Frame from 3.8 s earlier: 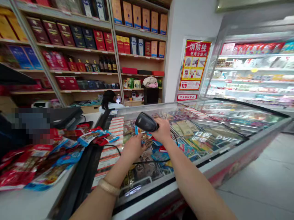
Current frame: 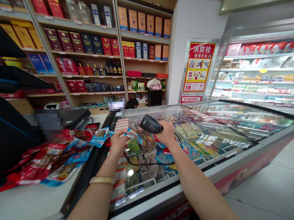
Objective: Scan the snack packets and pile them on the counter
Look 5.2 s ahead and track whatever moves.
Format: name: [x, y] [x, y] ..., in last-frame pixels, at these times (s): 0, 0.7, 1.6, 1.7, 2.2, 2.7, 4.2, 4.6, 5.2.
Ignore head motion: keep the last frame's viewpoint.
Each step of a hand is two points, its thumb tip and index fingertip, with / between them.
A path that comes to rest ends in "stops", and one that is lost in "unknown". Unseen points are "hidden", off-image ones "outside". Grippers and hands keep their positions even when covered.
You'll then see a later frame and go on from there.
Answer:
black barcode scanner: [151, 125] [144, 138] [143, 137] [145, 135] [147, 131] [153, 124] [158, 119] [153, 124] [147, 131]
blue snack packet: [133, 135] [120, 146] [125, 147] [130, 150] [108, 132] [104, 132] hidden hidden hidden
red snack packet: hidden hidden hidden hidden hidden hidden [142, 137] [131, 132] [131, 128]
left hand: [129, 134]/[127, 134] [124, 131]/[119, 132] [127, 136]/[126, 135] [128, 138]/[128, 135] [102, 133]/[101, 129] [103, 131]/[90, 125] [144, 135]/[139, 134] [129, 127]/[126, 130] [130, 127]/[125, 131]
right hand: [154, 130]/[153, 127] [148, 143]/[147, 138] [147, 143]/[146, 138] [147, 142]/[147, 136] [149, 138]/[149, 132] [156, 130]/[156, 127] [159, 125]/[161, 124] [154, 131]/[156, 128] [147, 138]/[150, 134]

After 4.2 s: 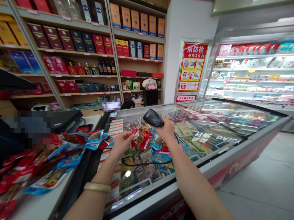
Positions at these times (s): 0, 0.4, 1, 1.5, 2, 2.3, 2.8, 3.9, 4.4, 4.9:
black barcode scanner: [153, 119] [148, 124] [142, 131] stops
red snack packet: [135, 138] [122, 133] [122, 129] [121, 131] [81, 138] [81, 137] [81, 137] [81, 137] [81, 137] hidden
red snack packet: [146, 141] [146, 141] [146, 141] [146, 141] [146, 141] [146, 141] [141, 145] [120, 129] [120, 129] [81, 133]
left hand: [138, 136]/[134, 135] [123, 127]/[120, 131] [124, 128]/[119, 132] [123, 128]/[119, 132] [94, 132]/[85, 139] [106, 130]/[99, 131] [140, 153]/[134, 147] [119, 127]/[113, 127] [118, 127]/[112, 127] [89, 131]/[80, 132]
right hand: [154, 124]/[156, 123] [149, 130]/[151, 128] [142, 138]/[145, 134] [144, 137]/[145, 133] [146, 136]/[146, 133] [144, 136]/[146, 132] [147, 135]/[147, 131] stops

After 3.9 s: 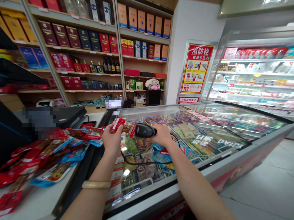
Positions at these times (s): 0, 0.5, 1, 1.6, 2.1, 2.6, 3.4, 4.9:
black barcode scanner: [145, 131] [145, 130] [146, 130] [154, 121] [168, 117] [164, 118] [160, 120] [151, 125]
red snack packet: [124, 127] [123, 127] [86, 129] [92, 131] hidden hidden hidden hidden
blue snack packet: hidden hidden hidden [159, 144] [161, 141] [145, 137] [140, 137] [121, 119]
red snack packet: hidden hidden hidden [167, 150] [169, 149] [159, 147] [144, 144] [144, 144]
blue snack packet: hidden hidden hidden hidden hidden [157, 142] [149, 150] [149, 150]
left hand: [123, 125]/[117, 125] [121, 125]/[116, 125] [93, 127]/[85, 128] [117, 127]/[116, 122] [166, 155]/[174, 150] [156, 153]/[158, 148] [136, 139]/[133, 136] [122, 127]/[118, 127]
right hand: [149, 136]/[149, 134] [150, 136]/[149, 133] [149, 136]/[149, 132] [156, 127]/[157, 125] [168, 122]/[170, 121] [164, 124]/[166, 123] [160, 125]/[162, 124] [152, 131]/[152, 127]

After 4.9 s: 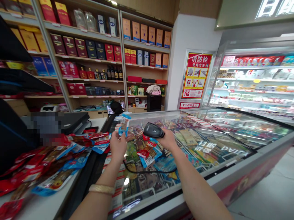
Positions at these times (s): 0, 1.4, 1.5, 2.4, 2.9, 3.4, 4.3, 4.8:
blue snack packet: [123, 125] [91, 135] [91, 135] [91, 135] [91, 135] [91, 135] hidden hidden
red snack packet: [146, 150] [148, 148] [148, 148] [147, 147] [131, 133] [128, 132] [95, 127] [84, 135]
left hand: [124, 133]/[121, 133] [147, 153]/[142, 150] [147, 154]/[141, 150] [146, 152]/[139, 150] [131, 137]/[126, 134] [125, 132]/[122, 129] [98, 129]/[92, 133] [90, 135]/[89, 136]

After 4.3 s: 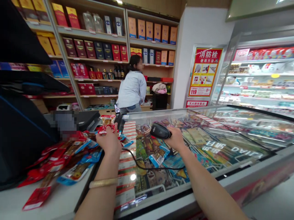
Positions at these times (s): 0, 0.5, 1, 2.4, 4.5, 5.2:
black barcode scanner: [160, 131] [162, 131] [163, 128] [166, 124] [163, 130] [172, 121]
red snack packet: [107, 124] [98, 131] [98, 131] hidden hidden hidden
blue snack packet: [159, 155] [159, 155] [159, 155] [136, 129] [91, 135] hidden
left hand: [110, 126]/[105, 129] [102, 131]/[102, 132] [102, 131]/[100, 132] [140, 131]/[138, 129] [104, 128]/[78, 130] [159, 135]/[157, 130]
right hand: [162, 137]/[163, 135] [165, 136]/[164, 135] [165, 134]/[165, 130] [166, 130]/[168, 128] [165, 136]/[164, 132] [173, 127]/[174, 126]

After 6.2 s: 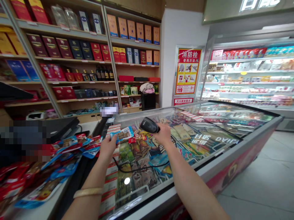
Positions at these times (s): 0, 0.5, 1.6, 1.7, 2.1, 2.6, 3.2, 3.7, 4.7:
black barcode scanner: [150, 126] [142, 132] [144, 131] [144, 131] [145, 131] [145, 130] [145, 128] [145, 127] [140, 134]
blue snack packet: [122, 135] [119, 131] [108, 128] [89, 130] [61, 144] stops
red snack packet: [133, 144] [133, 144] [133, 144] [133, 144] [133, 144] [133, 144] [139, 142] [127, 137] [117, 134]
left hand: [118, 134]/[119, 138] [118, 137]/[114, 136] [105, 134]/[100, 134] [89, 135]/[85, 135] [69, 140]/[61, 144] [80, 140]/[82, 133] [139, 145]/[137, 134] [128, 139]/[126, 136] [119, 132]/[114, 132]
right hand: [151, 132]/[152, 129] [143, 138]/[144, 134] [144, 137]/[145, 134] [144, 138]/[145, 134] [146, 137]/[145, 133] [146, 135]/[147, 134] [146, 134]/[148, 131] [147, 134]/[147, 129] [144, 140]/[144, 136]

